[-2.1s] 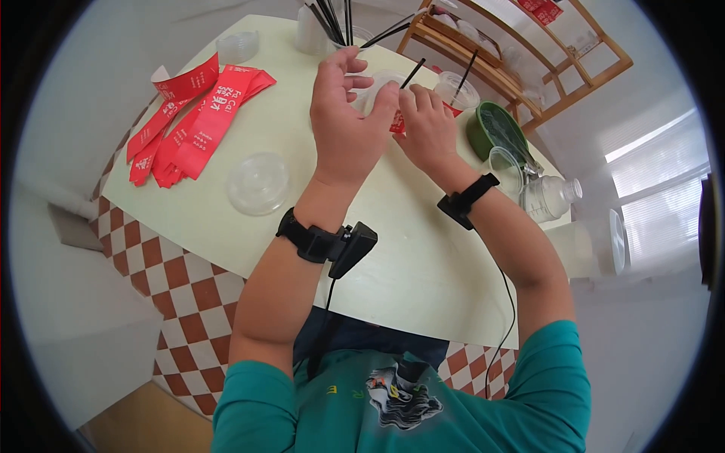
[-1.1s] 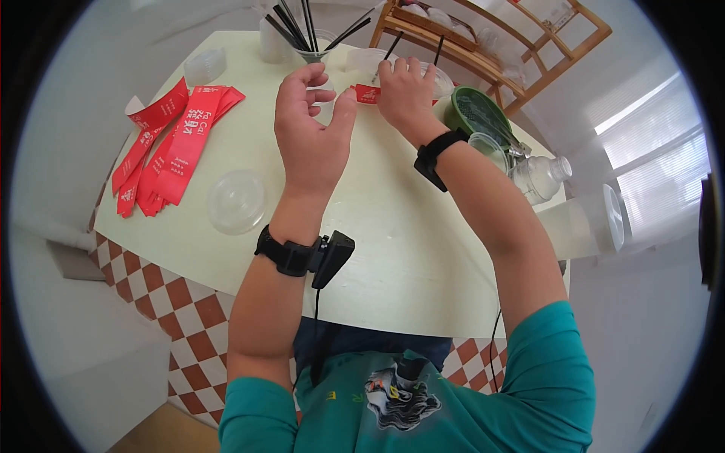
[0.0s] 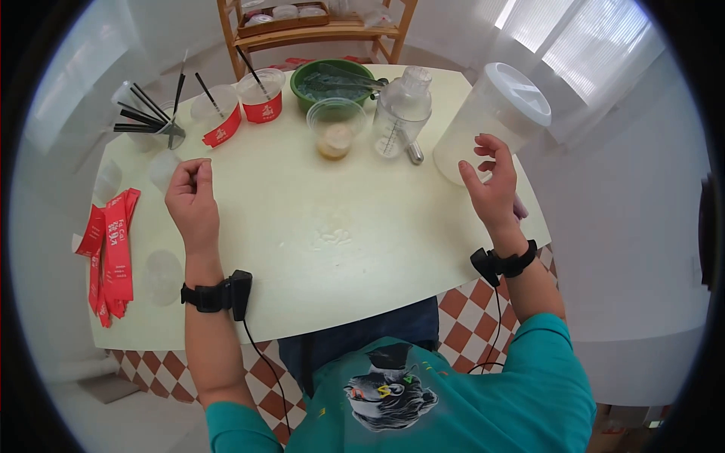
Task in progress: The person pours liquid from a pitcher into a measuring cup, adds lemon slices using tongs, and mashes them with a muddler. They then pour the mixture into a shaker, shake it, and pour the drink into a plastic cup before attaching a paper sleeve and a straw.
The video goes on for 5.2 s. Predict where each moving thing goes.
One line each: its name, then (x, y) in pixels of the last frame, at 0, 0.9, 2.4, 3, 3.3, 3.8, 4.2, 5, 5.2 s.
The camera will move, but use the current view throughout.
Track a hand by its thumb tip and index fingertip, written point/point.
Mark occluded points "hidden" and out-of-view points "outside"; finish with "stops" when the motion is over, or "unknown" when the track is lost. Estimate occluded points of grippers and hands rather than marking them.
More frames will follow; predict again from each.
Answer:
clear shaker cup: (394, 129) (393, 127) (309, 210) (311, 204) stops
clear domed shaker lid: (410, 91) (412, 93) (304, 176) (293, 174) (344, 108) (373, 139) (369, 137) (326, 138) (326, 138)
clear plastic cup of lemon slices: (335, 127) (335, 127) (335, 127) (335, 127) (335, 127) (335, 127) (335, 127) (327, 128) (323, 134)
left hand: (203, 162)/(207, 163) (231, 167)/(230, 164) (309, 244)/(307, 170) (322, 236)/(306, 168) (320, 244)/(302, 167) stops
right hand: (462, 164)/(478, 138) (387, 122)/(431, 75) (314, 234)/(303, 154) (306, 228)/(304, 150) (356, 153)/(386, 78) (369, 161)/(392, 121) (372, 159)/(396, 119) (345, 145)/(344, 141) (340, 148)/(339, 144)

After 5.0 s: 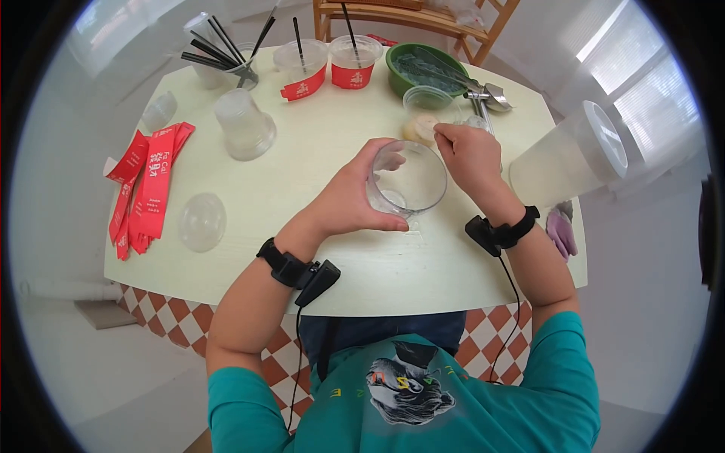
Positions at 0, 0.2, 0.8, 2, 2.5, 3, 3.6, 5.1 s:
clear plastic cup of lemon slices: (425, 113) (422, 119) (366, 105) (335, 117) (343, 125) (342, 126) (342, 128) (328, 120)
metal tongs: (447, 76) (447, 76) (447, 76) (438, 72) (433, 73) (370, 96) (357, 108) (450, 36)
lemon slice: hidden hidden (360, 115) (344, 126) (345, 128) (347, 126) (341, 130) (407, 50)
left hand: (405, 231)/(399, 142) (404, 235)/(400, 142) (368, 151)/(336, 96) (359, 156)/(325, 97) (357, 160)/(333, 98) (356, 158)/(332, 97) (354, 158)/(334, 95) (346, 151)/(318, 99)
right hand: (439, 137)/(438, 132) (436, 138)/(435, 134) (402, 117)/(394, 106) (455, 81)/(463, 78) (485, 78)/(466, 52) (432, 81)/(409, 59) (416, 81)/(410, 73) (491, 39)/(484, 26)

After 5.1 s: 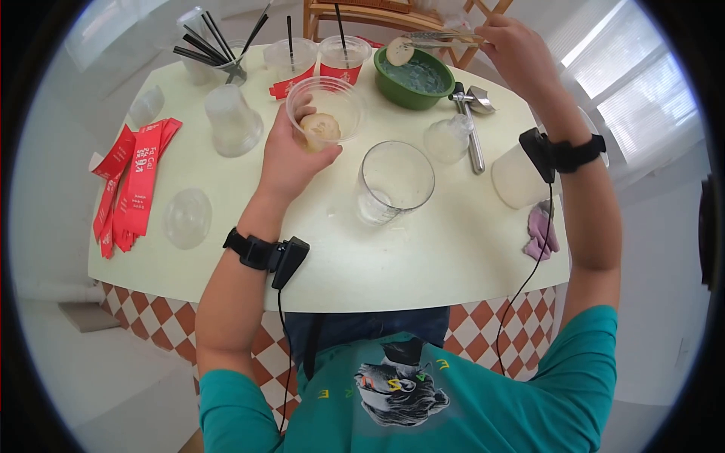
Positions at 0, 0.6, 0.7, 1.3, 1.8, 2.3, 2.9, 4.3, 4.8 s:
clear plastic cup of lemon slices: (324, 116) (327, 117) (328, 117) (331, 119) (334, 121) (321, 113) (164, 128) (194, 123) (200, 121)
metal tongs: (444, 40) (437, 64) (434, 62) (441, 63) (495, 121) (428, 75) (423, 80) (430, 83) (430, 83)
lemon slice: (399, 51) (416, 66) (413, 64) (420, 64) (422, 132) (380, 209) (380, 209) (377, 204) (377, 204)
right hand: (483, 44)/(477, 31) (466, 64)/(467, 59) (464, 65)/(466, 61) (474, 62)/(472, 62) (549, 125)/(535, 110) (456, 82)/(461, 79) (444, 83)/(451, 68) (393, 222)/(401, 129) (393, 220)/(406, 123)

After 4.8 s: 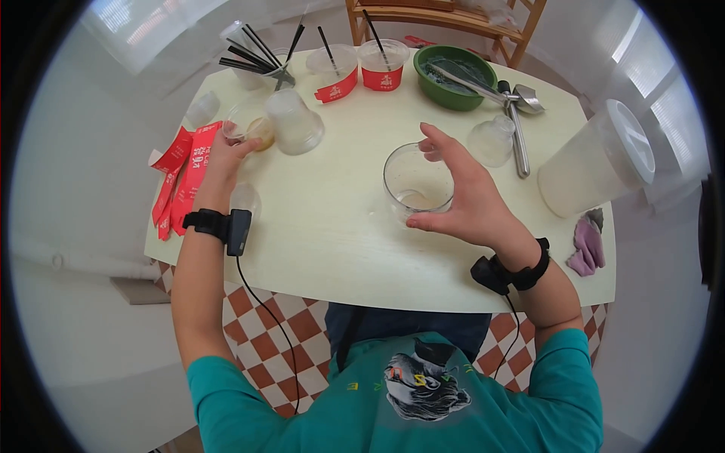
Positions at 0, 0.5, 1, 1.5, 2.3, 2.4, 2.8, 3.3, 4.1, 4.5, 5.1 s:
clear shaker cup: (418, 183) (415, 181) (420, 176) (429, 175) (429, 170) (429, 171) (432, 169) (434, 171) (424, 173) stops
lemon slice: (411, 204) (410, 202) (417, 199) hidden hidden hidden hidden hidden hidden (408, 189) (409, 190)
steel muddler with black tip: (515, 133) (515, 133) (515, 133) (513, 134) (566, 223) (578, 229) (462, 143) (541, 122) (453, 183) (598, 191) (521, 133)
left hand: (257, 138)/(241, 120) (387, 202)/(371, 119) (423, 221)/(418, 135) (415, 222)/(414, 138) stops
right hand: (412, 221)/(424, 126) (409, 218)/(428, 121) (457, 174)/(474, 119) (506, 179)/(511, 167) (621, 252)/(630, 228) (671, 268)/(676, 224) (496, 82)/(485, 61) unknown

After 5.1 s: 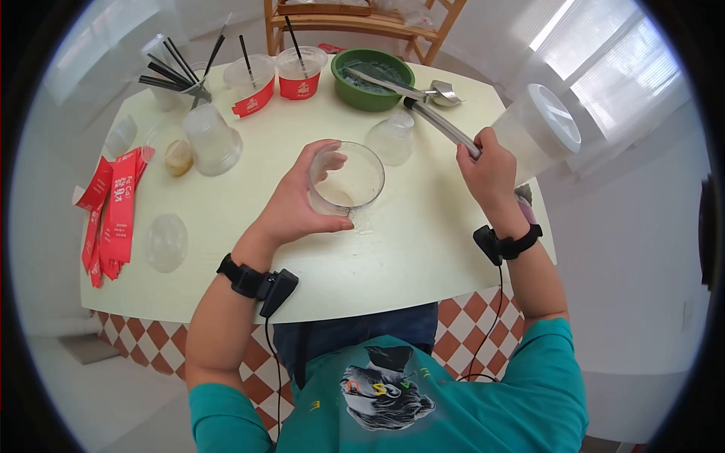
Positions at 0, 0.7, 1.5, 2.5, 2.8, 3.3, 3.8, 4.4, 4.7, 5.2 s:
clear shaker cup: (346, 179) (345, 179) (345, 179) (346, 179) (345, 179) (389, 190) (408, 201) (392, 204) (385, 206) (377, 206)
clear domed shaker lid: (391, 138) (391, 138) (387, 136) (411, 161) stops
lemon slice: (334, 196) (334, 197) (333, 198) (334, 197) (339, 197) (376, 207) hidden hidden hidden hidden
steel muddler with black tip: (443, 126) (425, 123) stops
translucent pitcher with white lid: (530, 134) (530, 134) (530, 134) (530, 134) (530, 134) (523, 141) (530, 169) (494, 188) (480, 190) (461, 194)
right hand: (462, 147)/(475, 146) (438, 151)/(447, 143) (389, 161)/(397, 111) (541, 160)/(564, 153) (571, 148)/(572, 144) (580, 126)/(559, 111) (587, 176)/(563, 148) (543, 196)/(540, 143) (531, 195)/(534, 142) (513, 195)/(524, 136)

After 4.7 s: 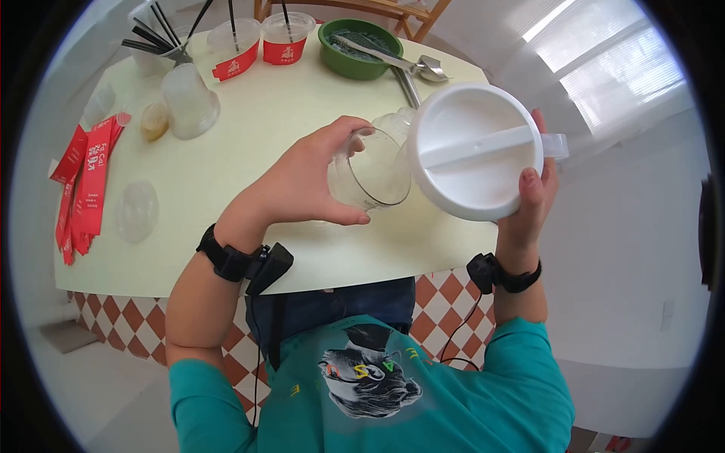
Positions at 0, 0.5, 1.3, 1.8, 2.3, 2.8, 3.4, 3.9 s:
clear shaker cup: (369, 169) (361, 169) (361, 168) (362, 168) (363, 165) (362, 153) (330, 123) (309, 106)
translucent pitcher with white lid: (476, 153) (460, 153) (456, 150) (455, 150) (457, 149) (491, 132) (503, 108) (508, 97)
right hand: (528, 164)/(528, 117) (510, 161)/(519, 110) (505, 153)/(515, 105) (505, 155)/(515, 104) (508, 153)/(515, 102) (556, 133)/(533, 106) (567, 106)/(545, 83) (565, 113)/(549, 103)

